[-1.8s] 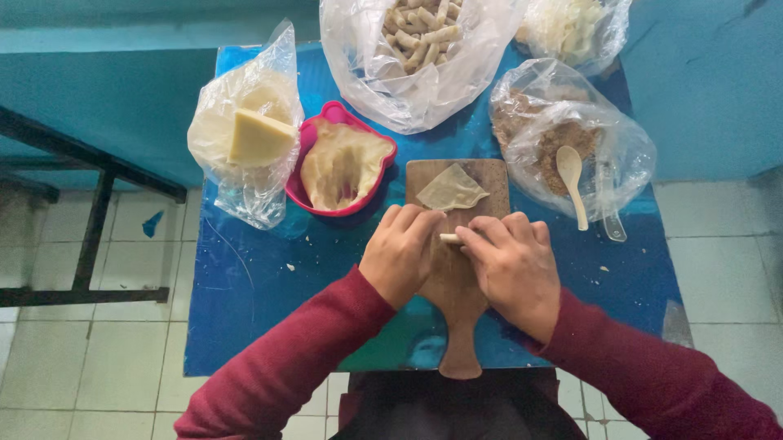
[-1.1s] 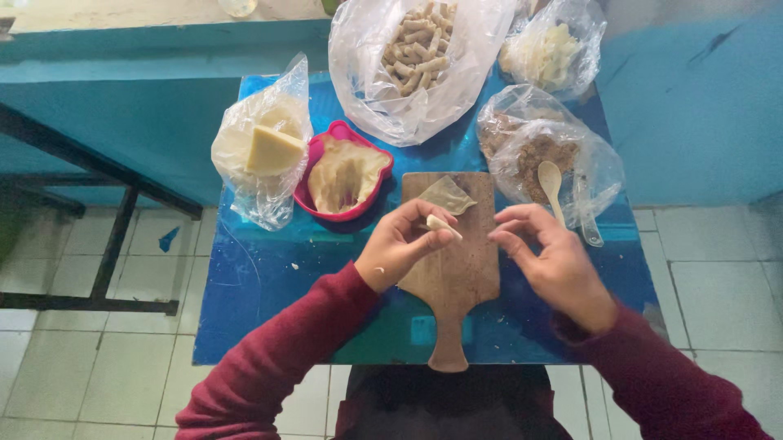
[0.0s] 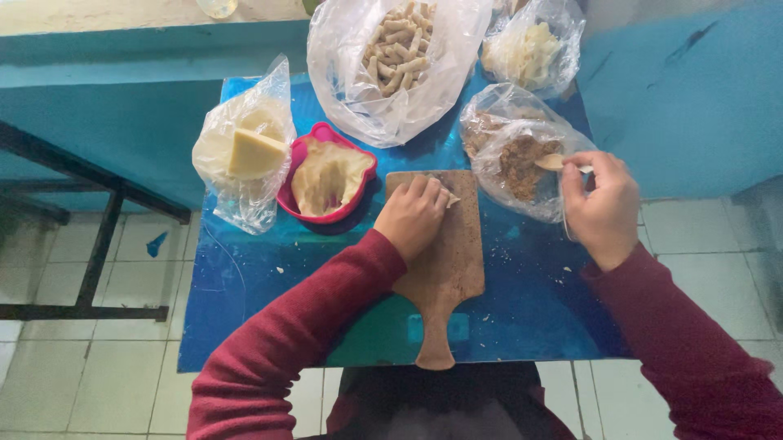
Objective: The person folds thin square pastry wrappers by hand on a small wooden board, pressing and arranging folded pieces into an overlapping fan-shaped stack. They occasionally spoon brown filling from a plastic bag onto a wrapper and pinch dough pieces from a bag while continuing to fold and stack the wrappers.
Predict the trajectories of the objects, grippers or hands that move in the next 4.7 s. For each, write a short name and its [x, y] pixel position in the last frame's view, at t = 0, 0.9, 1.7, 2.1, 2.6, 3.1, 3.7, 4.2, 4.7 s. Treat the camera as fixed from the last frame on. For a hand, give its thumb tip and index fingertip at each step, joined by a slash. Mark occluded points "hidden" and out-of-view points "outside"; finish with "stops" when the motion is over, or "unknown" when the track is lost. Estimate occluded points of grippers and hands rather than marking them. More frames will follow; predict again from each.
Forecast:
cream plastic spoon: [563, 164] [555, 172] [522, 218] [476, 246] [457, 254] [487, 248] [540, 196] stops
pastry wrapper for a filled roll: [447, 194] [441, 195] [442, 252] [444, 252] [442, 251] [442, 252] [449, 252] [453, 255] [445, 253]
left hand: [436, 209]/[437, 197] [433, 209]/[437, 199] [426, 254]/[426, 244] [427, 252]/[416, 250] [429, 256]/[424, 226] [436, 256]/[429, 223] [442, 259]/[444, 225] [447, 270]/[451, 236] [443, 283]/[452, 266]
right hand: [568, 166]/[571, 162] [597, 175]/[580, 169] [582, 218]/[559, 215] [521, 245]/[500, 243] [497, 287]/[475, 268] [543, 246]/[521, 245] [546, 229]/[553, 194] [482, 270]/[486, 263] [478, 268]/[477, 253]

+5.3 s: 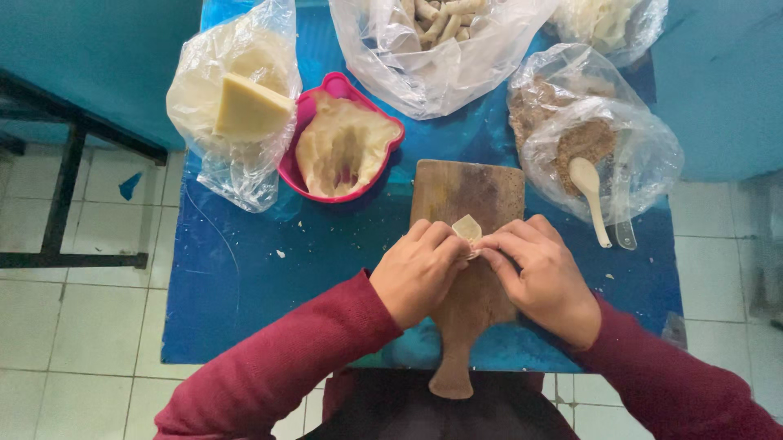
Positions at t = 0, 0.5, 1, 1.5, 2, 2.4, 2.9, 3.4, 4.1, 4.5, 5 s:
pastry wrapper for a filled roll: [467, 235] [468, 227] [468, 231] [469, 231] [464, 229] [467, 232] [469, 224] [468, 226] [471, 228] [470, 223] [464, 210]
left hand: [462, 269]/[466, 252] [460, 242]/[456, 235] [455, 247]/[459, 242] [449, 255]/[452, 247] [444, 258]/[450, 247] [445, 254]/[450, 241] [449, 250]/[454, 240] [447, 245]/[456, 233] [452, 245]/[455, 231] [447, 241]/[458, 224] [447, 241]/[461, 216]
right hand: [485, 254]/[481, 245] [472, 243]/[482, 239] [477, 246]/[478, 238] [480, 262]/[474, 247] [478, 251]/[467, 238] [474, 248]/[471, 242] [486, 249]/[472, 235] [479, 235]/[477, 234] [482, 242]/[474, 232] [481, 225]/[477, 217] [481, 225]/[472, 213]

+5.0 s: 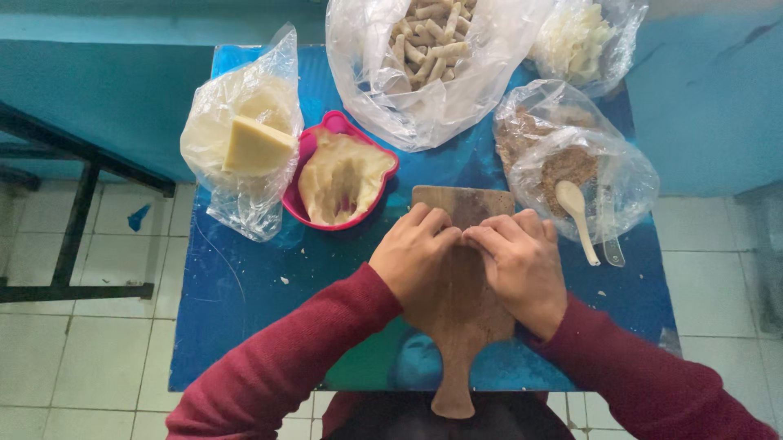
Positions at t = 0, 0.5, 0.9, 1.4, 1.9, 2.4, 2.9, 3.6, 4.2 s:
pastry wrapper for a filled roll: [461, 233] [454, 221] [453, 231] [360, 258] [363, 253] [376, 256] [376, 255] [373, 262] [369, 260]
left hand: [445, 263]/[458, 239] [426, 224]/[440, 187] [453, 245]/[452, 187] [363, 271]/[335, 226] [365, 262]/[361, 236] [372, 264]/[369, 231] [370, 266]/[360, 229] [368, 273]/[343, 231] [381, 272]/[348, 222]
right hand: [477, 246]/[468, 236] [476, 230]/[472, 208] [480, 235]/[472, 216] [446, 244]/[449, 213] [397, 197]/[382, 187] [384, 202]/[375, 194] [421, 258]/[376, 246] [447, 235]/[384, 230] [548, 194]/[518, 165]

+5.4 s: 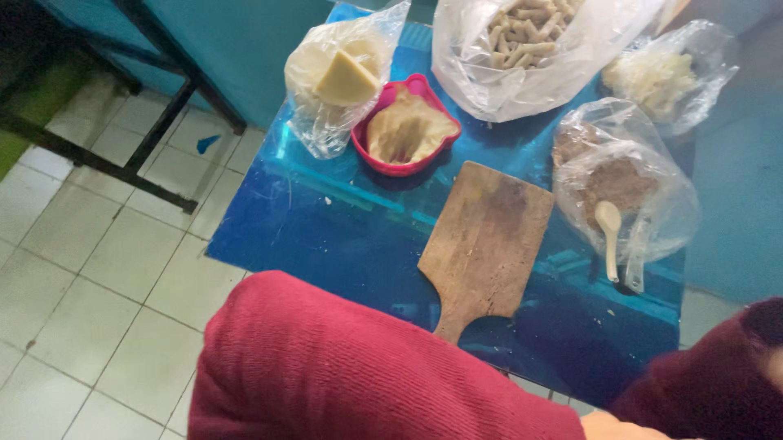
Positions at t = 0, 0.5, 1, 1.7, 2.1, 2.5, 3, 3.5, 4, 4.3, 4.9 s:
stack of pastry wrappers: [346, 79] [346, 79] [353, 81] [491, 218] [494, 219] [495, 224] [493, 215] [493, 215] [470, 193] [458, 184] [490, 208]
thin pastry wrapper: hidden hidden hidden hidden hidden hidden hidden hidden [588, 173] [504, 205] hidden
left hand: outside [452, 130]/[458, 123] [353, 82]/[338, 66] [484, 205]/[507, 205] [480, 215]/[501, 213] [481, 218]/[500, 219] [479, 214]/[497, 207] [486, 226]/[493, 202] [457, 212]/[456, 181] [446, 204]/[439, 171] [467, 226]/[484, 191]

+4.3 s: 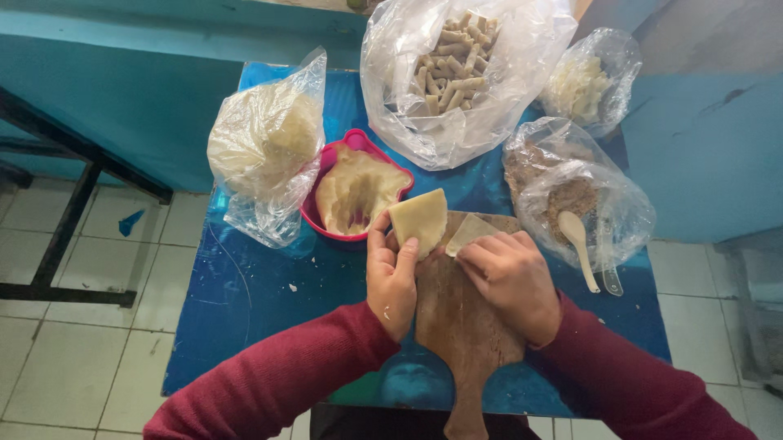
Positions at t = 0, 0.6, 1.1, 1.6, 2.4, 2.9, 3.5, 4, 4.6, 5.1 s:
stack of pastry wrappers: [420, 221] [458, 242] [463, 242] [438, 229] [431, 225] [461, 245] [437, 228] [438, 229] [466, 245] [469, 248]
thin pastry wrapper: [471, 235] hidden hidden [485, 245] [485, 245] [485, 245] [485, 245] hidden hidden hidden
thin pastry wrapper: hidden hidden hidden [559, 204] [471, 249] [471, 267] [471, 267] hidden hidden hidden
thin pastry wrapper: hidden hidden hidden hidden hidden hidden [459, 322] [466, 267] [473, 235] [473, 235]
left hand: [411, 240]/[395, 206] [437, 256]/[443, 215] [460, 266]/[452, 220] [431, 247]/[418, 208] [427, 243]/[412, 209] [454, 272]/[450, 225] [426, 241]/[418, 205] [429, 243]/[420, 207] [438, 266]/[447, 220] [465, 275]/[456, 221]
right hand: [461, 263]/[464, 261] [474, 267]/[475, 250] [475, 268]/[476, 258] [586, 198]/[576, 194] [464, 287]/[468, 263] [484, 263]/[486, 244] [477, 319]/[466, 297] [480, 267]/[479, 227] [475, 281]/[478, 267] [483, 273]/[483, 265]

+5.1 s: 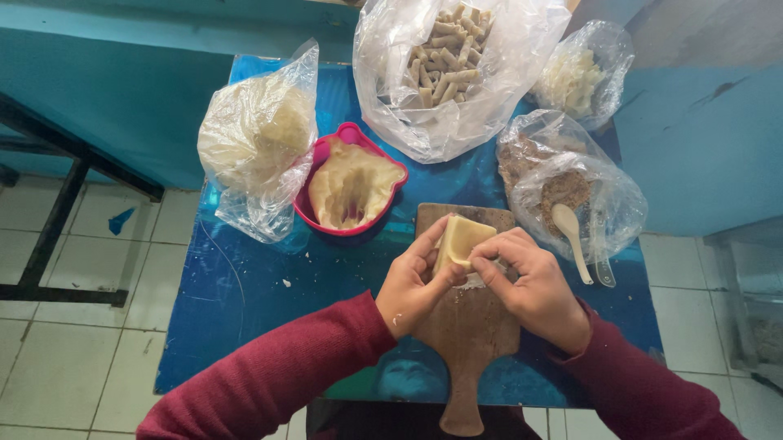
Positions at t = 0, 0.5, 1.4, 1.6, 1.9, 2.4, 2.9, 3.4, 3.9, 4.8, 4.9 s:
stack of pastry wrappers: [464, 242] [460, 245] [465, 249] [470, 259] [471, 268] [469, 273] [469, 275] [464, 248] [462, 258] [462, 256] [468, 261]
left hand: [460, 269]/[451, 215] [457, 265]/[450, 220] [455, 265]/[453, 223] [457, 270]/[463, 231] [460, 273]/[469, 245] [456, 265]/[470, 252] [451, 260]/[466, 252] [465, 267]/[467, 231] stops
right hand: [478, 266]/[477, 259] [471, 280]/[475, 257] [488, 275]/[475, 264] [477, 268]/[480, 248] [490, 264]/[488, 249] [489, 268]/[489, 257] [489, 271]/[489, 253] [484, 274]/[482, 263] [484, 272]/[479, 270] [481, 270]/[478, 266] [494, 251]/[487, 251]

